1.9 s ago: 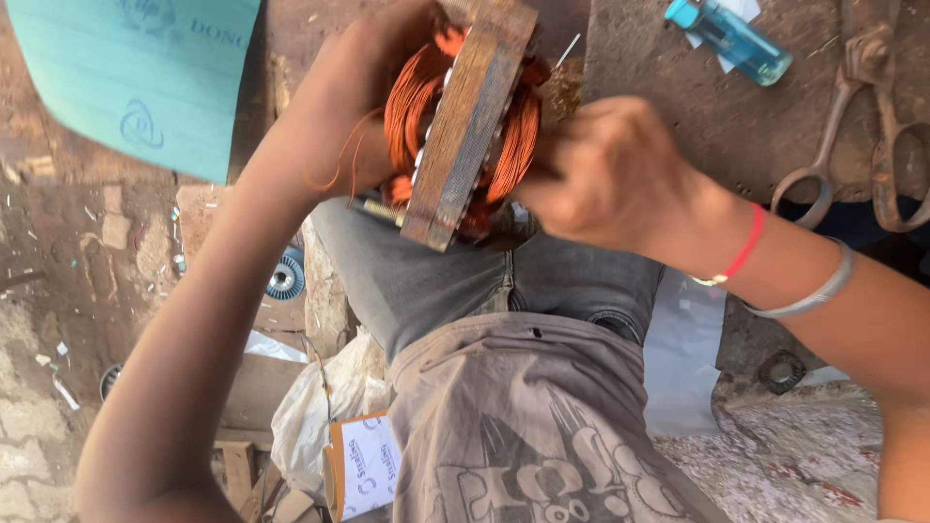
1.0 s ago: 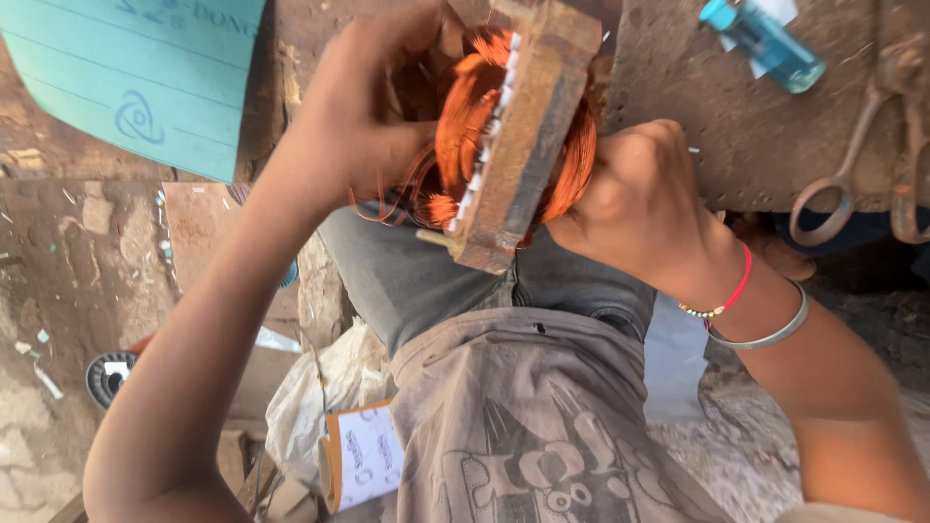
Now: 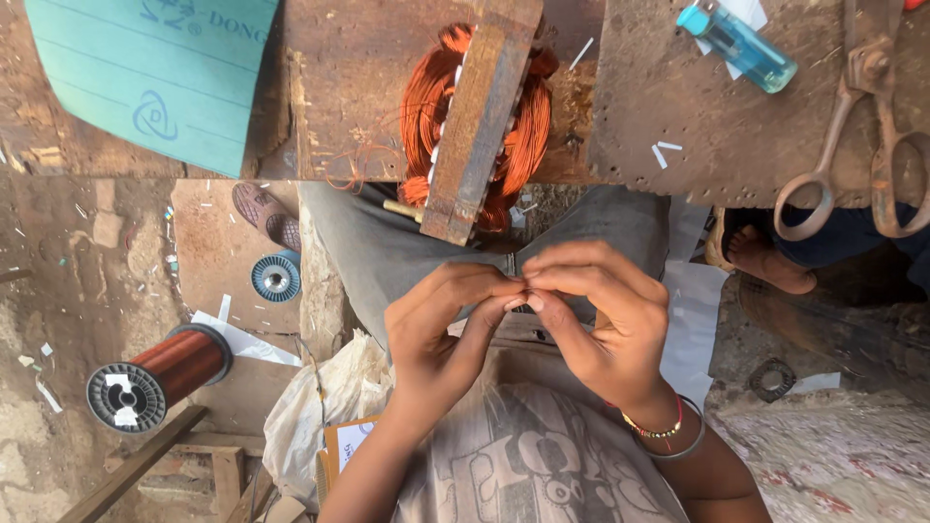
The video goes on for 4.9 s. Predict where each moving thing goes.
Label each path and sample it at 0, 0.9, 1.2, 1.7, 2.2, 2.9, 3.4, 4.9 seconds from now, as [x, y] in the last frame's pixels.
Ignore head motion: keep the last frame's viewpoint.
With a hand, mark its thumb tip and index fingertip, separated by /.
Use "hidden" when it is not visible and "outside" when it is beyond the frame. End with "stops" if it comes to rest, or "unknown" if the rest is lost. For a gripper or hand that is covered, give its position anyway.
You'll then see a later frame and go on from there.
motor stator with copper windings: [477, 123] [494, 132] [505, 140] [515, 136] [518, 132] [502, 135] [495, 129] [504, 133]
small white insulation paper piece: [519, 301] hidden hidden hidden hidden [574, 184] [523, 283] hidden
left hand: [510, 297]/[508, 282] [469, 138]/[456, 36] [487, 124]/[473, 49] [478, 129]/[469, 43] [474, 120]/[463, 53] [474, 123]/[462, 55] [508, 298]/[501, 277] [467, 125]/[449, 58]
right hand: [539, 291]/[540, 279] [548, 170]/[546, 154] [537, 172]/[535, 149] [532, 182]/[525, 159] [505, 178]/[511, 147] [568, 173]/[563, 161] [545, 287]/[548, 277] [524, 171]/[522, 148]

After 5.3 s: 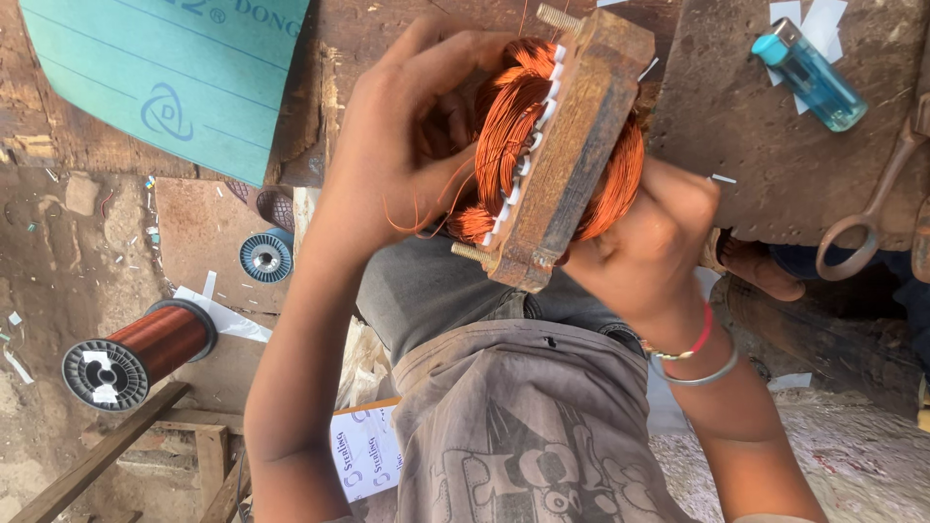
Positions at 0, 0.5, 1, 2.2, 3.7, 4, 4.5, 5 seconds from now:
motor stator with copper windings: [567, 150] [566, 146] [545, 143] [536, 133] [524, 133] [516, 120] [529, 128] [520, 124]
left hand: [514, 140]/[510, 44] [526, 136]/[510, 57] [513, 140]/[509, 39] [523, 123]/[539, 27] [515, 130]/[551, 33] [515, 121]/[541, 7] [475, 132]/[505, 23] [510, 108]/[500, 63]
right hand: [528, 201]/[563, 170] [572, 178]/[578, 168] [546, 179]/[566, 163] [613, 160]/[620, 156] [567, 170]/[564, 163] [585, 175]/[577, 169] [630, 145]/[671, 87] [550, 142]/[582, 101]

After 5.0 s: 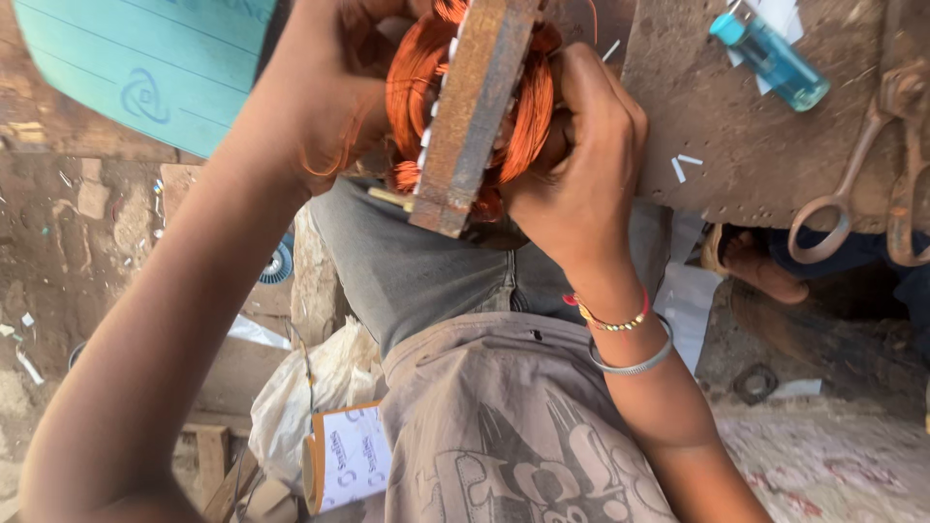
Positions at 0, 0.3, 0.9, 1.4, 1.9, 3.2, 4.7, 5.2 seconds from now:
motor stator with copper windings: [477, 109] [470, 93] [469, 96] [481, 81] [494, 67] [489, 77] [499, 123] [502, 114]
small folded white paper strip: [690, 160] [690, 160] [690, 160] [690, 160] [690, 160] [545, 132] hidden hidden
left hand: [467, 95]/[457, 54] [442, 78]/outside [364, 108]/outside [505, 14]/[470, 64] [538, 11]/[446, 16] [422, 91]/[444, 71] [425, 111]/[455, 96] [433, 112]/[441, 91]
right hand: [514, 129]/[539, 87] [544, 99]/[566, 45] [688, 105]/[731, 75] [634, 123]/[642, 135] [499, 163]/[509, 116] [573, 150]/[565, 137] [572, 163]/[574, 163] [554, 161]/[549, 171]

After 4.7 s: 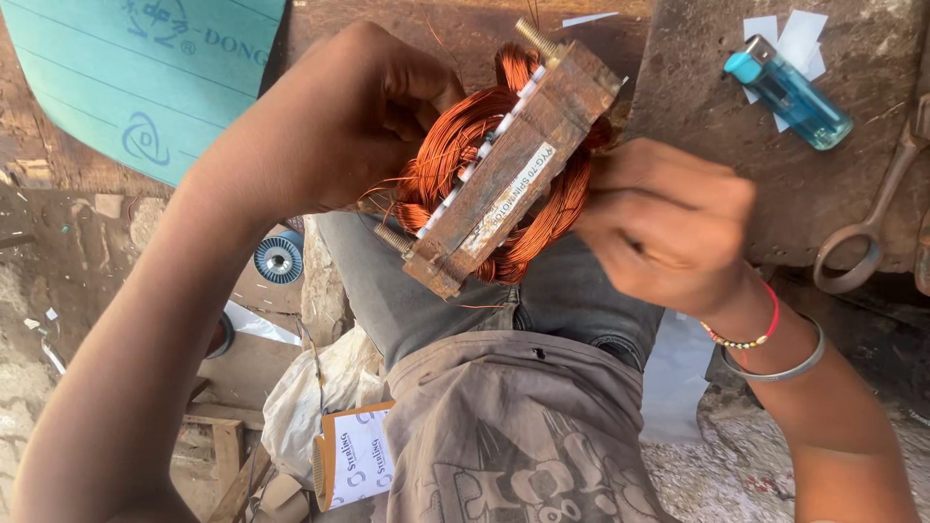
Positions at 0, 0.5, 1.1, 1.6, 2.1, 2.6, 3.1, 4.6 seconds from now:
motor stator with copper windings: [509, 169] [512, 157] [508, 149] [496, 145] [491, 147] [467, 155] [476, 145] [457, 153]
left hand: [431, 154]/[462, 140] [439, 154]/[448, 135] [439, 149]/[474, 110] [436, 155]/[472, 93] [429, 142]/[457, 109] [418, 149]/[441, 122] [422, 149]/[431, 126] [432, 166]/[465, 105]
right hand: [584, 211]/[586, 213] [566, 203]/[559, 215] [517, 199]/[524, 160] [520, 191]/[525, 166] [511, 197]/[516, 164] [506, 211]/[499, 194] [500, 196]/[509, 169] [513, 228]/[498, 220]

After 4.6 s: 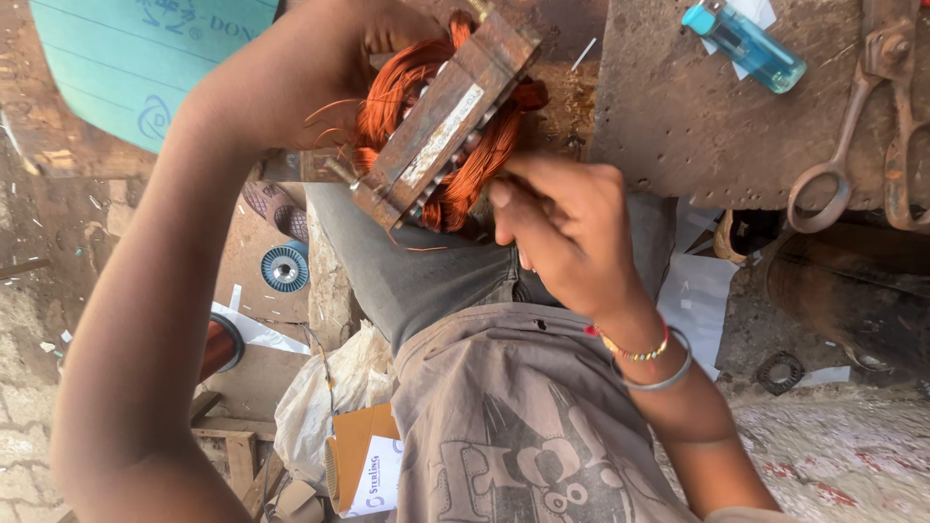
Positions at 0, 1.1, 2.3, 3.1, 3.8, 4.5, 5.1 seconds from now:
motor stator with copper windings: [443, 123] [453, 124] [428, 130] [430, 133] [421, 137] [424, 135] [424, 148]
left hand: [421, 139]/[448, 77] [396, 126]/[426, 73] [405, 129]/[419, 71] [381, 133]/[404, 86] [368, 125]/[383, 96] [378, 122]/[369, 106] [385, 137]/[389, 115]
right hand: [502, 191]/[487, 186] [497, 174]/[490, 160] [475, 155]/[472, 151] [459, 160]/[476, 166] [480, 198]/[462, 184] [454, 197]/[451, 192] [470, 208]/[452, 205]

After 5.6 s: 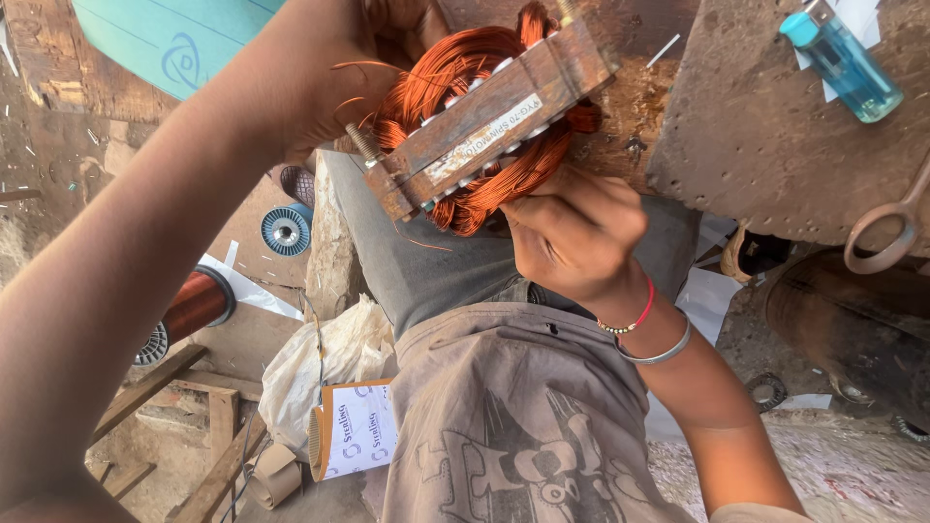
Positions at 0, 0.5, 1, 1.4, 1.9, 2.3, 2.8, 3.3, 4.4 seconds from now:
left hand: [428, 101]/[448, 83] [442, 105]/[438, 97] [405, 112]/[442, 89] [444, 113]/[448, 81] [431, 109]/[448, 88] [434, 116]/[446, 93] [442, 113]/[439, 94] [463, 97]/[455, 87] [457, 99]/[453, 86]
right hand: [511, 196]/[509, 194] [535, 206]/[515, 213] [513, 208]/[544, 213] [518, 194]/[537, 207] [515, 197]/[537, 211] [527, 204]/[551, 225] [763, 216]/[811, 229] outside [674, 163]/[736, 126]

